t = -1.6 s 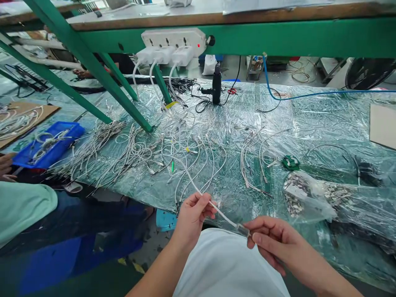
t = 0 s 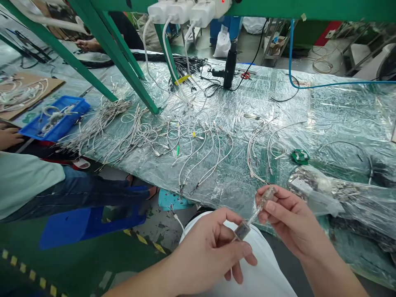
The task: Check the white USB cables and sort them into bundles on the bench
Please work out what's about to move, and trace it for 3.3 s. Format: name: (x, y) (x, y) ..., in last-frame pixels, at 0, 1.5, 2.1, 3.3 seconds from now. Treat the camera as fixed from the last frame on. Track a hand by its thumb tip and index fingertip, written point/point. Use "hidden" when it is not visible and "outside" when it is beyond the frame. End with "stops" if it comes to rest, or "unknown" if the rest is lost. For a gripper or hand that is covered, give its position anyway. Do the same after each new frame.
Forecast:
white USB cable: (243, 230) (246, 222) (240, 221) (214, 196)
left hand: (255, 242)/(244, 230) (258, 229)/(257, 230) (250, 222)/(251, 230) (216, 198)/(219, 216)
right hand: (265, 201)/(259, 194) (262, 193)/(260, 197) (257, 190)/(244, 188) (221, 190)/(209, 197)

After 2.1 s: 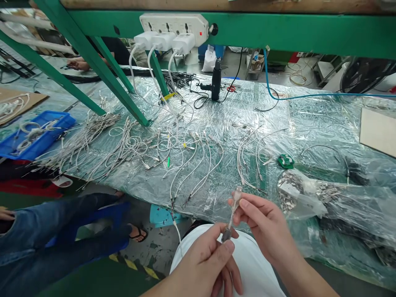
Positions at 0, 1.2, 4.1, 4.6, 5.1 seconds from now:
white USB cable: (227, 233) (202, 209) (92, 208) (79, 153) (84, 153)
left hand: (236, 234)/(239, 242) (204, 211)/(209, 230) unknown
right hand: (241, 200)/(230, 198) (208, 202)/(198, 210) (108, 177)/(123, 178) (107, 118)/(109, 122) (104, 143)/(108, 141)

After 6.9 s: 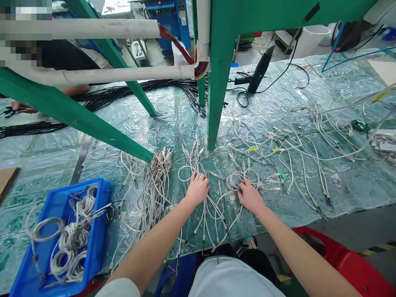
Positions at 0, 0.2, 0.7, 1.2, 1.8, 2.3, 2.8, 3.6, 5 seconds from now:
white USB cable: hidden hidden (222, 210) (231, 221) (263, 236) (223, 221) (206, 219) (207, 209) hidden
left hand: (209, 185)/(208, 187) (209, 193)/(215, 192) (216, 206)/(220, 207) (215, 209)/(221, 208) (239, 220)/(241, 207) (218, 269)/(222, 272) (208, 278)/(214, 278) (208, 219)/(204, 210) (270, 239)/(253, 240)
right hand: (239, 191)/(237, 191) (248, 193)/(246, 193) (224, 193)/(228, 199) (231, 197)/(236, 202) (291, 263)/(288, 250) (234, 173)/(234, 175) (210, 175)/(206, 172) (230, 168)/(229, 169) (284, 247)/(272, 233)

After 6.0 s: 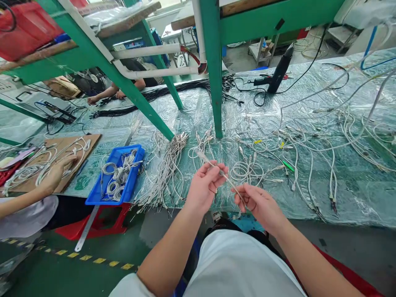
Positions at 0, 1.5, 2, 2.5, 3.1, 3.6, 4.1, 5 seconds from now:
white USB cable: (234, 188) (208, 212) (186, 202) (208, 182) (212, 168) hidden hidden hidden
bundle of white USB cables: (205, 151) (205, 151) (205, 151) (205, 151) (205, 151) (187, 161) (173, 151) (175, 157)
left hand: (219, 168)/(217, 163) (150, 169)/(158, 168) (157, 163)/(166, 164) (196, 135)/(196, 137) (215, 177)/(198, 166) (205, 179)/(202, 168) unknown
right hand: (245, 185)/(233, 194) (249, 241)/(241, 238) unknown

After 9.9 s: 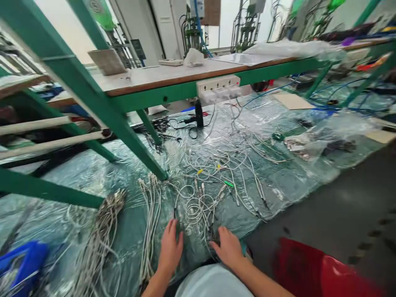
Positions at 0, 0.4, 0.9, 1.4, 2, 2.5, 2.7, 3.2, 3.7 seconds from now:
white USB cable: hidden hidden (210, 213) (224, 214) (223, 223) (173, 237) (174, 239) (190, 225) (201, 227)
white USB cable: hidden hidden hidden hidden (210, 206) (210, 211) (211, 210) (233, 218) (223, 227)
right hand: (214, 238)/(217, 234) (221, 239)/(218, 241) (224, 221)/(222, 225) (225, 210)/(223, 212) (229, 232)/(224, 237) (210, 208)/(214, 216) (212, 204)/(215, 211) (234, 222)/(236, 230) (233, 233)/(232, 248)

